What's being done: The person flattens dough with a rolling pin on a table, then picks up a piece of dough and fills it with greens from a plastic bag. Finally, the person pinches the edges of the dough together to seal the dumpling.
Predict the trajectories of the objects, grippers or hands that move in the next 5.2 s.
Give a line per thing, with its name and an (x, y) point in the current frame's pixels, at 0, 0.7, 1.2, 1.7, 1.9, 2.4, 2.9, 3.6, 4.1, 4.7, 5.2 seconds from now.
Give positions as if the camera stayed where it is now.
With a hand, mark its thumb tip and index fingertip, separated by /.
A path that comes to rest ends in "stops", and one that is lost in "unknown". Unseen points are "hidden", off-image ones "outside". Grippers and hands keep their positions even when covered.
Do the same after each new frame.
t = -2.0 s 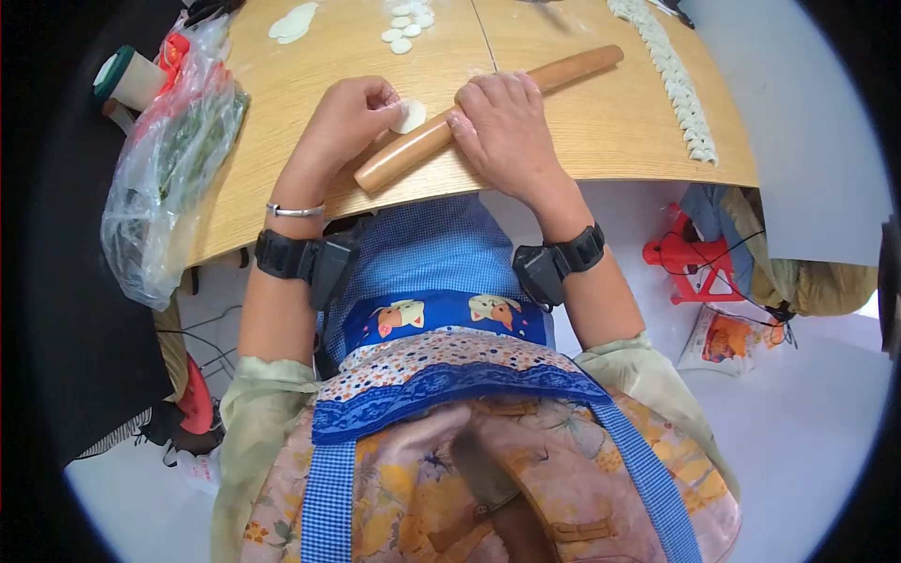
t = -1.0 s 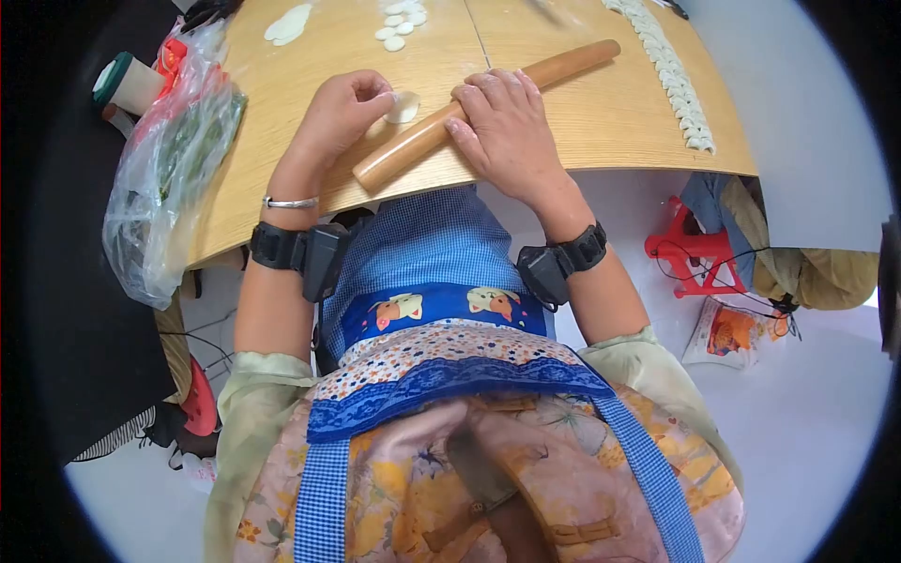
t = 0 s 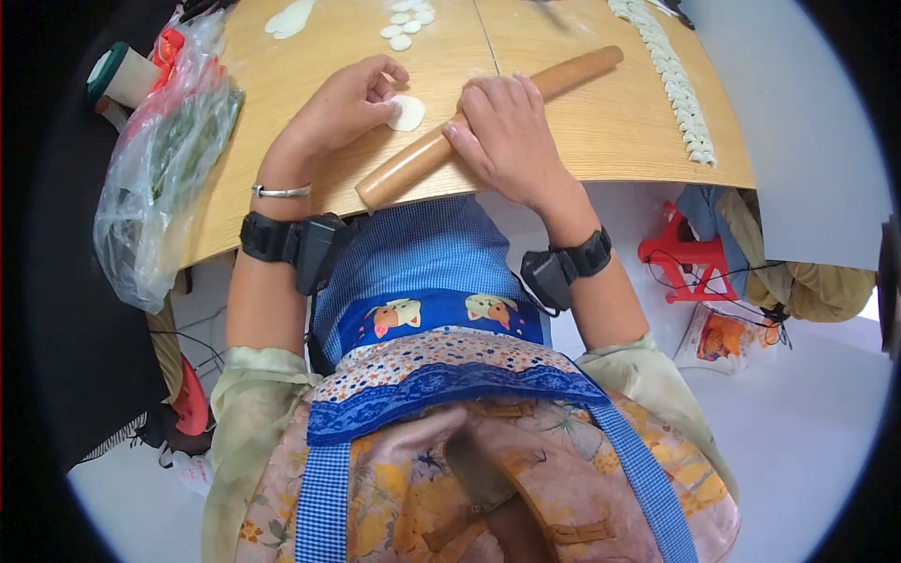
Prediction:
wooden rolling pin: (490, 115) (478, 105) (490, 111) (466, 84) (463, 82) (490, 108) (489, 110) (467, 81) (477, 96) (491, 109) (488, 109)
round dough wrapper: (405, 113) (405, 110) (410, 114) (397, 83) (397, 82) (406, 97) (394, 95) (394, 93) (403, 108) (408, 103) (410, 111)
left hand: (396, 107)/(404, 89) (402, 106)/(403, 91) (409, 102)/(410, 105) (398, 74)/(395, 94) (397, 71)/(394, 91) (404, 96)/(407, 92) (394, 87)/(396, 81) (394, 60)/(391, 92) (409, 90)/(397, 98) (407, 91)/(420, 89) (404, 100)/(405, 100)
right hand: (449, 129)/(467, 105) (428, 108)/(441, 85) (449, 131)/(465, 107) (411, 77)/(425, 68) (407, 75)/(421, 62) (451, 122)/(464, 101) (450, 123)/(466, 104) (415, 69)/(428, 57) (439, 98)/(455, 77) (456, 119)/(472, 98) (456, 120)/(473, 102)

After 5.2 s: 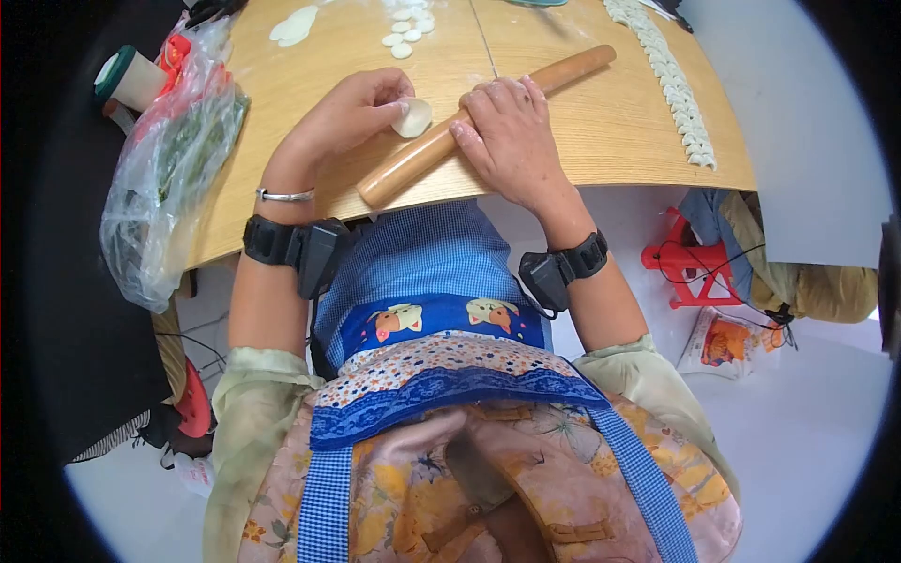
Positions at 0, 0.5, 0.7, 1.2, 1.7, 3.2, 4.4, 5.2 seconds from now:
wooden rolling pin: (487, 114) (471, 103) (459, 84) (482, 111) (487, 113) (491, 110) (492, 117) (473, 97)
round dough wrapper: (411, 117) (402, 118) (398, 92) (406, 121) (413, 126) (416, 121) (418, 114) (413, 108)
left hand: (405, 106)/(406, 106) (400, 92)/(396, 96) (401, 90)/(390, 102) (393, 110)/(394, 102) (411, 108)/(420, 94) (407, 102)/(407, 104) (417, 107)/(410, 103) (405, 106)/(398, 111)
right hand: (455, 126)/(472, 108) (438, 96)/(445, 83) (409, 69)/(412, 58) (449, 115)/(461, 99) (453, 119)/(466, 101) (454, 116)/(468, 101) (464, 131)/(474, 107) (433, 90)/(434, 57)

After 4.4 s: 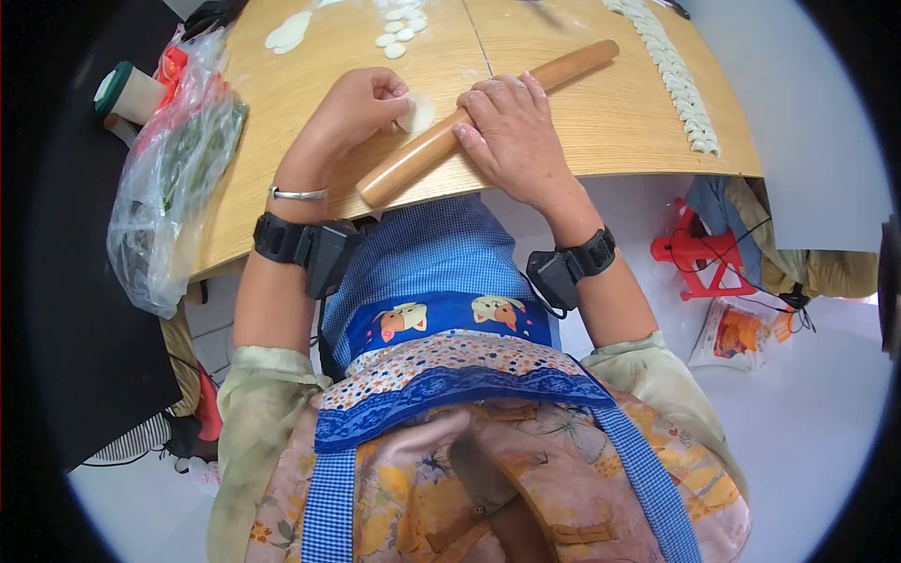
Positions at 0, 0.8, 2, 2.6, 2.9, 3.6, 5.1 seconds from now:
wooden rolling pin: (487, 111) (467, 92) (454, 80) (485, 105) (486, 107) (458, 85) (490, 119)
left hand: (412, 106)/(406, 102) (400, 105)/(393, 110) (401, 103)/(395, 110) (403, 104)/(396, 107) (412, 115)/(400, 113) (392, 109)/(389, 114) (395, 97)/(399, 88)
right hand: (459, 127)/(469, 103) (426, 88)/(427, 55) (405, 72)/(411, 46) (469, 126)/(475, 83) (470, 128)/(475, 87) (410, 75)/(422, 62) (457, 135)/(476, 113)

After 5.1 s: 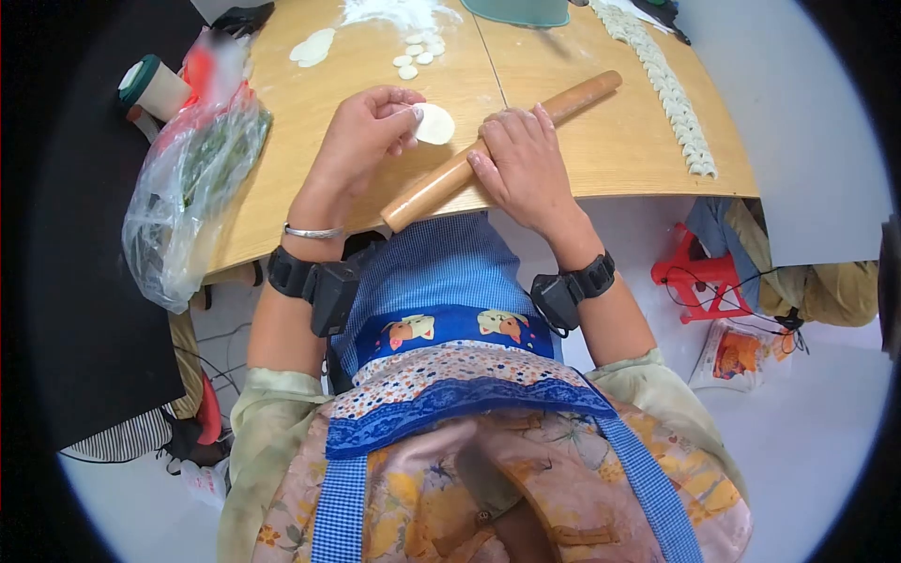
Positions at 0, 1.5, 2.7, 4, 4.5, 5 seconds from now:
wooden rolling pin: (503, 142) (501, 148) (474, 113) (543, 130) (534, 136) (529, 134)
round dough wrapper: (431, 124) (420, 151) (410, 130) (299, 52) stops
left hand: (417, 117)/(420, 109) (409, 142)/(405, 142) (412, 126)/(405, 135) (297, 38)/(292, 41) (305, 65)/(297, 56) (308, 57)/(305, 52)
right hand: (472, 156)/(489, 136) (478, 167)/(487, 126) (416, 99)/(425, 66) (503, 164)/(512, 126) (519, 166)/(512, 125) (521, 167)/(513, 125)

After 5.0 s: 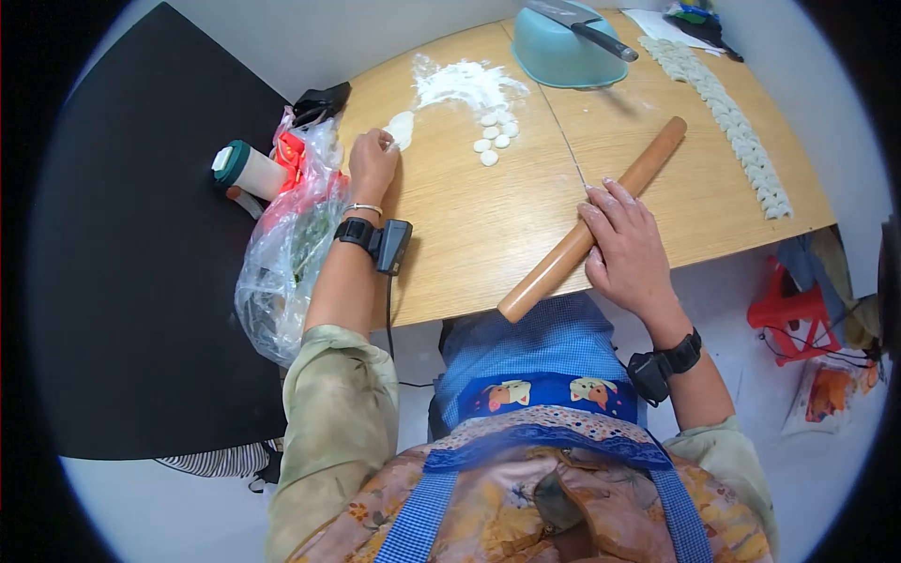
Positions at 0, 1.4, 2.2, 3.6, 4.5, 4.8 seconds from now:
wooden rolling pin: (602, 218) (605, 221) (588, 175) (605, 105) stops
round dough wrapper: (389, 141) (389, 139) hidden (345, 384) hidden hidden
clear plastic bag of chopped greens: (291, 263) (291, 263) hidden (296, 276) (374, 246) (369, 246)
left hand: (393, 144)/(389, 139) (391, 129)/(384, 132) (346, 160)/(357, 170) (349, 369)/(336, 357) (351, 315)/(354, 315) (352, 317)/(353, 318)
right hand: (599, 248)/(588, 208) (601, 248)/(590, 208) (580, 187)/(561, 160) (371, 238)/(364, 232) (467, 202)/(461, 195) (471, 204)/(464, 201)

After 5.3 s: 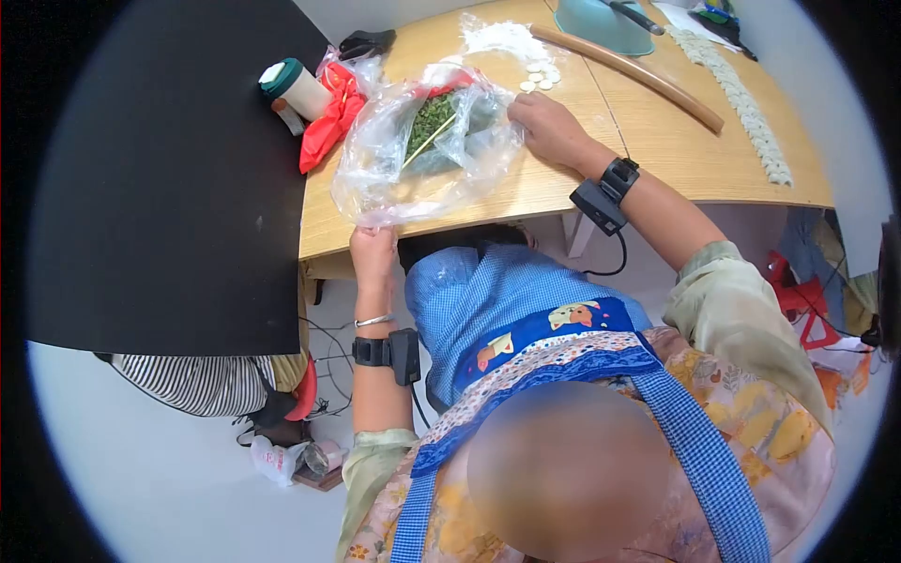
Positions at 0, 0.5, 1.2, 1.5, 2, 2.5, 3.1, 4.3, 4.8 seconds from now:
round dough wrapper: hidden hidden hidden hidden hidden (466, 89) (487, 85) (472, 81) (470, 83)
clear plastic bag of chopped greens: (429, 144) (429, 138) (442, 149) (497, 150) (502, 140) stops
left hand: (392, 216)/(394, 211) (339, 231)/(339, 223) (391, 144)/(388, 133) (439, 141)/(436, 134) (483, 62)/(499, 70) (469, 81)/(481, 77) (479, 74)/(504, 66) (463, 73)/(481, 74) (463, 78)/(476, 75)
right hand: (525, 124)/(516, 119) (502, 79)/(490, 64) (494, 124)/(475, 116) (543, 118)/(532, 119) (519, 102)/(511, 96) (538, 110)/(530, 95) (513, 90)/(500, 67) (517, 113)/(519, 104) (507, 123)/(500, 110)

